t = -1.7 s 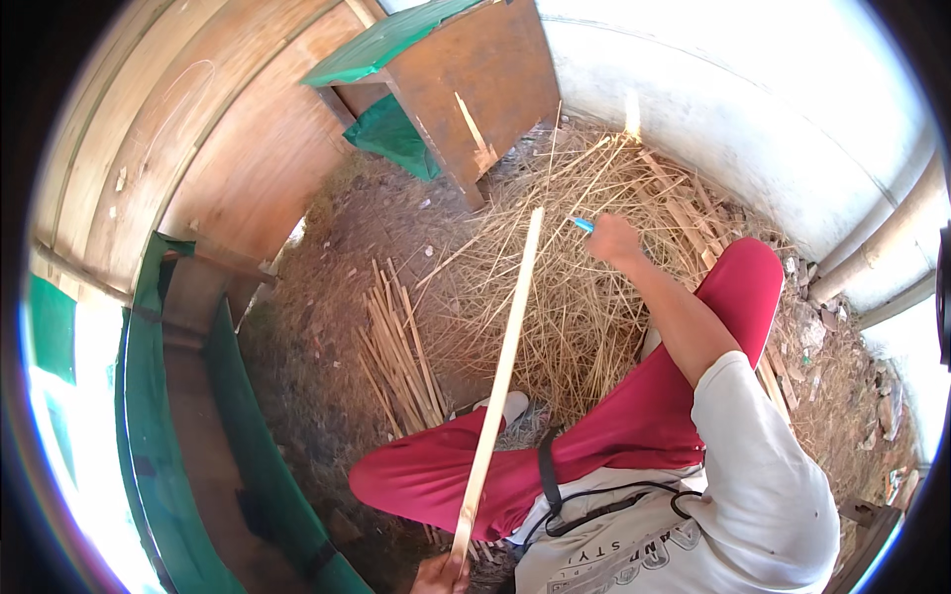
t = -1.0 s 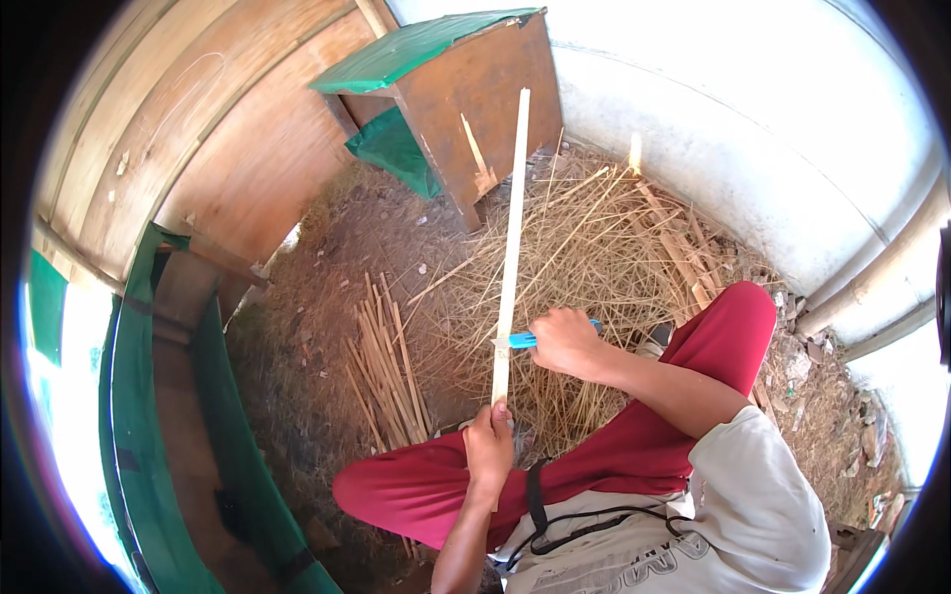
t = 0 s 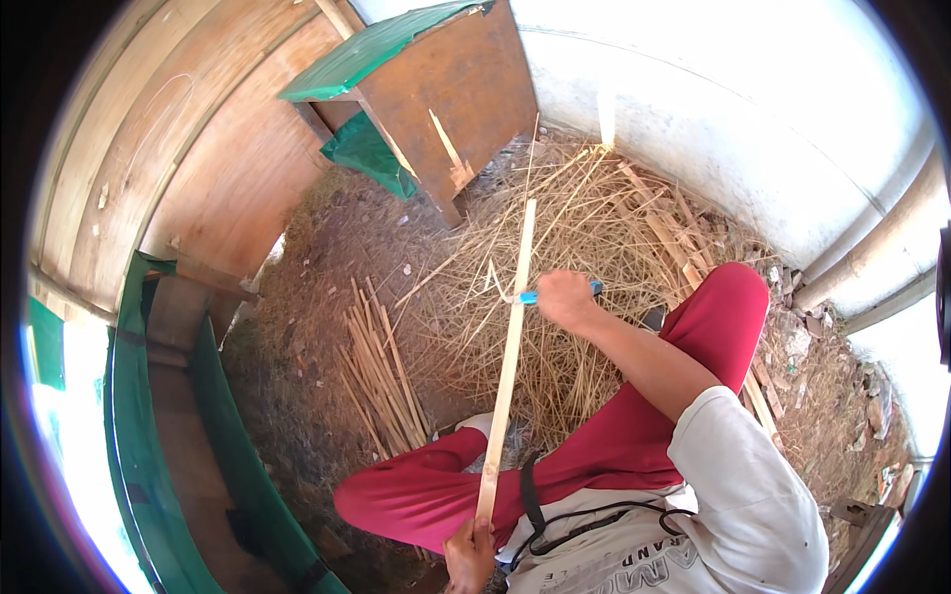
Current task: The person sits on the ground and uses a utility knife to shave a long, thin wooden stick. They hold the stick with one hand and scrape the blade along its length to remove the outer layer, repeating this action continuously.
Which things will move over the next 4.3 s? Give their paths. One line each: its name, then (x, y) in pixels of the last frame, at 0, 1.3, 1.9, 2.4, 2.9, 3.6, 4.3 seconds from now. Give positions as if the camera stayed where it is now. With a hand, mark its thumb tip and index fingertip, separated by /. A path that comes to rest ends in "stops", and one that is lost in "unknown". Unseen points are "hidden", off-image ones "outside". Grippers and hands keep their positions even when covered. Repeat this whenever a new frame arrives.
long thin wooden stick: (507, 380) (453, 363) (496, 310) (509, 314) (501, 328) (506, 430) (483, 321)
blue utility knife: (556, 294) (527, 305) (541, 335) (544, 321) (539, 344) (589, 272) (528, 340)
left hand: (482, 515)/(491, 532) (449, 496)/(476, 516) (534, 413)/(512, 424) (526, 432)/(512, 428) (514, 447)/(504, 446) (470, 573)/(460, 575) (495, 443)/(483, 445)
right hand: (547, 295)/(551, 296) (516, 313)/(530, 321) (539, 345)/(547, 340) (552, 325)/(557, 323) (539, 346)/(546, 347) (586, 276)/(589, 275) (529, 347)/(538, 346)

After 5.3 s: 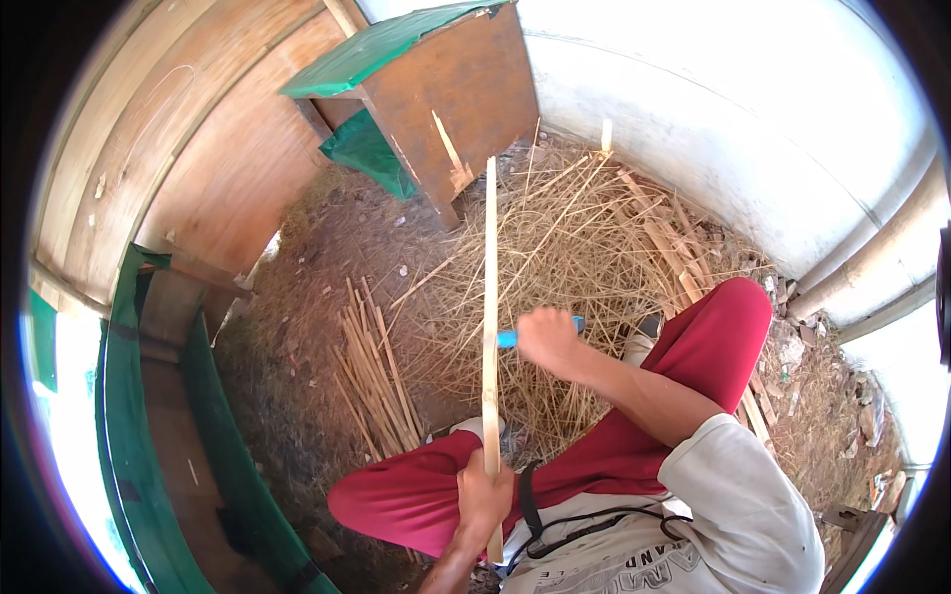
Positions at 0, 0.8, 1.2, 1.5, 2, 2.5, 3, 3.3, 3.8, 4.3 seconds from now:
long thin wooden stick: (490, 353) (498, 385) (504, 421) (507, 451) (467, 402) (492, 349) (494, 351) (491, 369) (512, 406) (517, 449)
blue utility knife: (535, 331) (551, 304) (570, 277) (587, 282) (529, 299) (520, 362) (525, 355) (526, 340) (559, 296) (581, 298)
left hand: (505, 469)/(498, 467) (493, 527)/(488, 522) (482, 578)/(475, 574) (467, 590)/(459, 587) (477, 553)/(466, 551) (496, 458)/(494, 460) (509, 445)/(503, 460) (506, 464)/(500, 481) (496, 544)/(490, 556) (471, 581)/(468, 591)
right hand: (536, 327)/(539, 329) (546, 311)/(549, 313) (565, 280)/(570, 279) (581, 283)/(584, 281) (536, 311)/(538, 313) (524, 372)/(528, 369) (520, 356)/(528, 358) (523, 339)/(529, 340) (551, 297)/(554, 297) (574, 297)/(578, 296)

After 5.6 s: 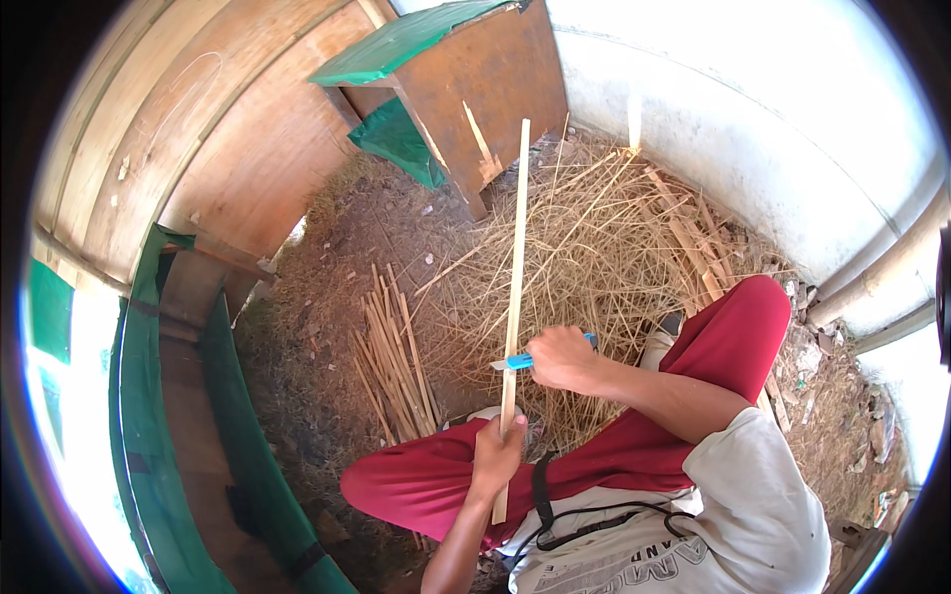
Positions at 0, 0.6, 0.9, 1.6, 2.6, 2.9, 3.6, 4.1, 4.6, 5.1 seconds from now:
long thin wooden stick: (514, 318) (535, 360) (528, 384) (443, 408) (499, 311) (502, 312) (530, 377) (514, 423) (381, 335) (470, 331)
blue utility knife: (542, 355) (572, 304) (572, 297) (606, 273) (530, 350) (538, 352) (570, 298) (605, 268) (606, 199) (596, 239)
left hand: (520, 418)/(520, 434) (544, 456)/(530, 464) (526, 509)/(513, 514) (421, 566)/(412, 558) (520, 421)/(505, 433) (531, 422)/(514, 428) (523, 504)/(513, 506) (469, 559)/(457, 563) (436, 516)/(417, 522) (491, 472)/(467, 473)
right hand: (544, 364)/(550, 362) (564, 306)/(568, 308) (566, 297)/(570, 298) (602, 273)/(608, 270) (527, 358)/(536, 357) (539, 359)/(544, 356) (563, 302)/(570, 305) (601, 271)/(603, 269) (577, 202)/(594, 223) (560, 236)/(585, 259)

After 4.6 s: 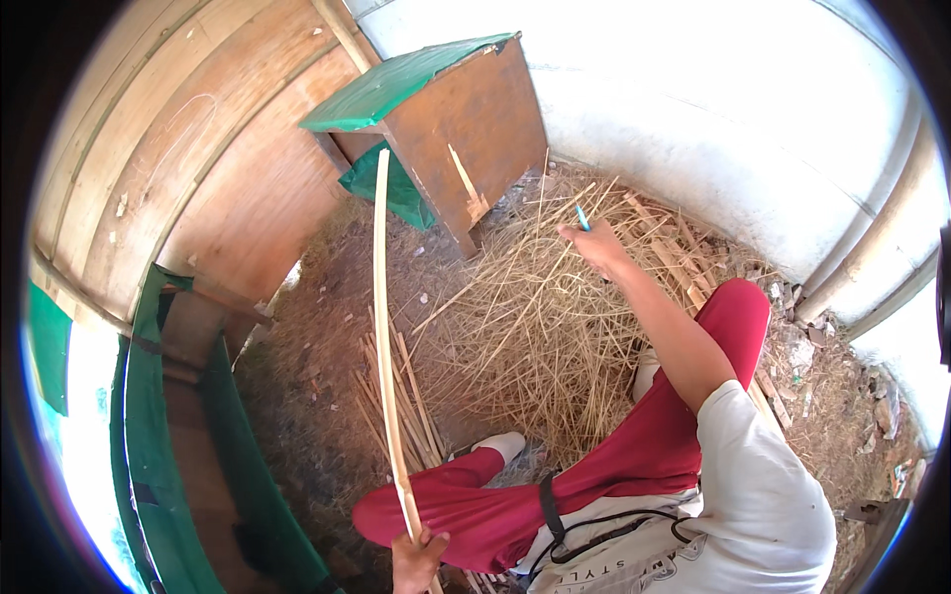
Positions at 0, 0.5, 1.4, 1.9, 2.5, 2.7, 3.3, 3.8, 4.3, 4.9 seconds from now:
long thin wooden stick: (385, 368) (469, 359) (516, 340) (510, 333) (517, 346) (525, 343) (536, 330) (527, 323) (528, 336) (497, 339)
blue utility knife: (587, 227) (579, 265) (558, 268) (563, 262) (562, 270) (572, 262) (587, 244) (580, 246) (569, 252) (547, 358)
left hand: (448, 538)/(430, 545) (499, 490)/(476, 493) (521, 492)/(502, 494) (491, 477)/(478, 470) (509, 496)/(508, 489) (513, 483)/(516, 480) (516, 462)/(513, 460) (490, 461)/(473, 466) (531, 472)/(522, 484) (525, 430)/(520, 447)
right hand: (560, 233)/(578, 251) (546, 265)/(571, 284) (532, 275)/(534, 282) (529, 272)/(533, 276) (524, 268)/(531, 277) (533, 258)/(544, 263) (550, 234)/(565, 249) (543, 244)/(554, 257) (546, 249)/(533, 250) (548, 363)/(558, 363)

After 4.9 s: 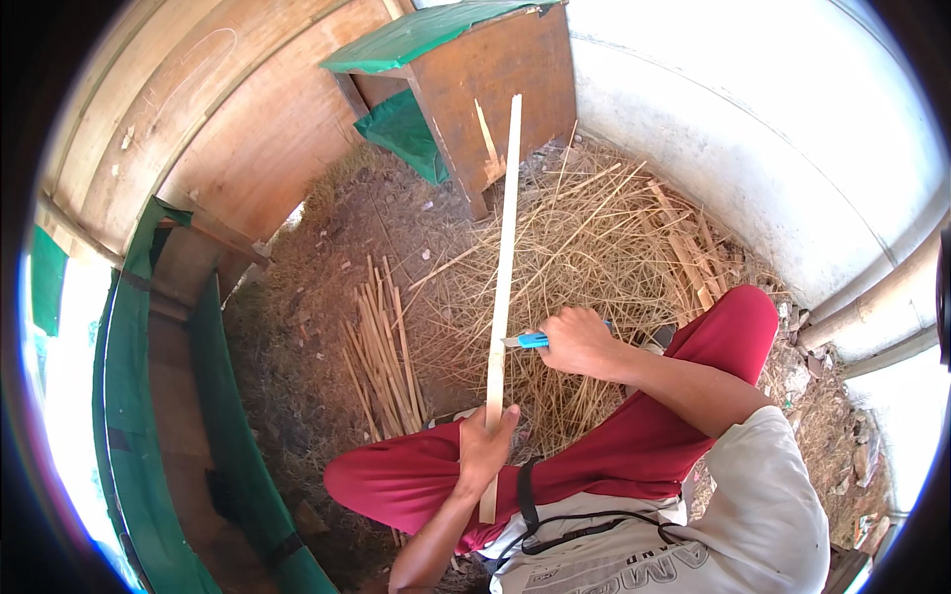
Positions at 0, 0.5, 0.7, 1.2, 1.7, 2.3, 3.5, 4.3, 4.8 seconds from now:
long thin wooden stick: (501, 309) (508, 326) (510, 338) (526, 390) (526, 412) (511, 332) (553, 369) (539, 373) (528, 422)
blue utility knife: (550, 337) (553, 327) (552, 323) (590, 277) (636, 254) (590, 237) (608, 278) (593, 304) (621, 273)
left hand: (516, 410)/(508, 427) (540, 423)/(520, 423) (531, 438)/(519, 432) (508, 518)/(485, 515) (452, 572)/(430, 572) (487, 491)/(467, 498) (539, 491)/(523, 484) (527, 488)/(515, 482) (470, 571)/(459, 564)
right hand: (550, 343)/(560, 345) (557, 334)/(561, 336) (555, 326)/(561, 330) (582, 278)/(586, 278) (631, 254)/(634, 252) (567, 241)/(584, 253) (599, 280)/(606, 283) (585, 305)/(592, 308) (616, 273)/(619, 275)

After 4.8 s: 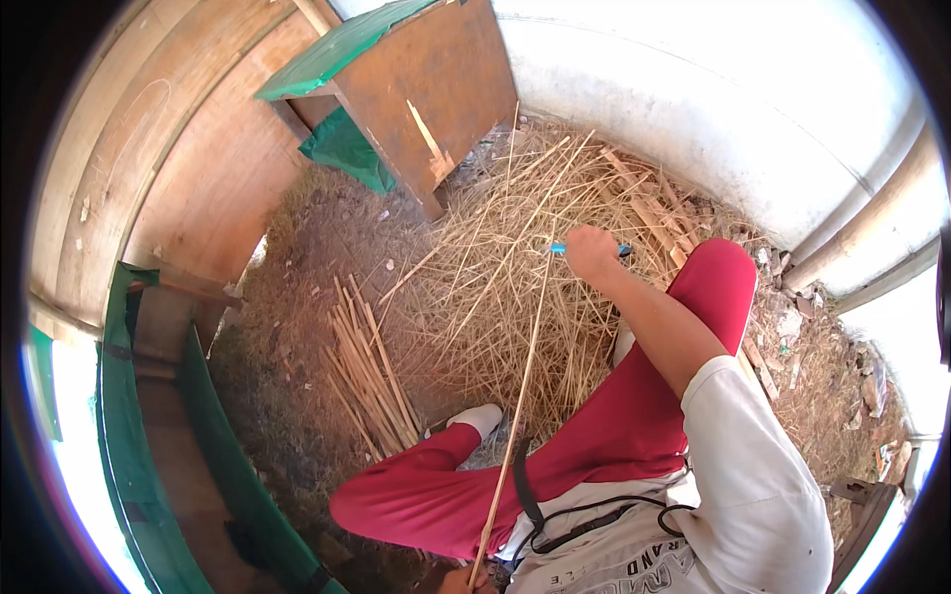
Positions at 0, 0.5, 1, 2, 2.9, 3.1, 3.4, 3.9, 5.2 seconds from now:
long thin wooden stick: (517, 419) (501, 413) (462, 376) (496, 382) (470, 301) (454, 301) (471, 304) (480, 325) (493, 343)
blue utility knife: (584, 249) (604, 227) (557, 203) (585, 194) (528, 300) (514, 337) (511, 337) (522, 332) (529, 288)
left hand: (491, 576)/(478, 572) (427, 584)/(418, 581) (449, 551)/(446, 551) (448, 566)/(441, 561) (496, 450)/(489, 436) (495, 426)/(488, 435) (507, 413)/(493, 424) (513, 434)/(498, 427) (513, 482)/(493, 484)
right hand: (579, 251)/(582, 251) (597, 229)/(598, 229) (540, 217)/(560, 226) (560, 180)/(558, 190) (523, 309)/(531, 311) (514, 342)/(526, 341) (517, 344)/(530, 342) (522, 331)/(531, 335) (536, 300)/(537, 299)

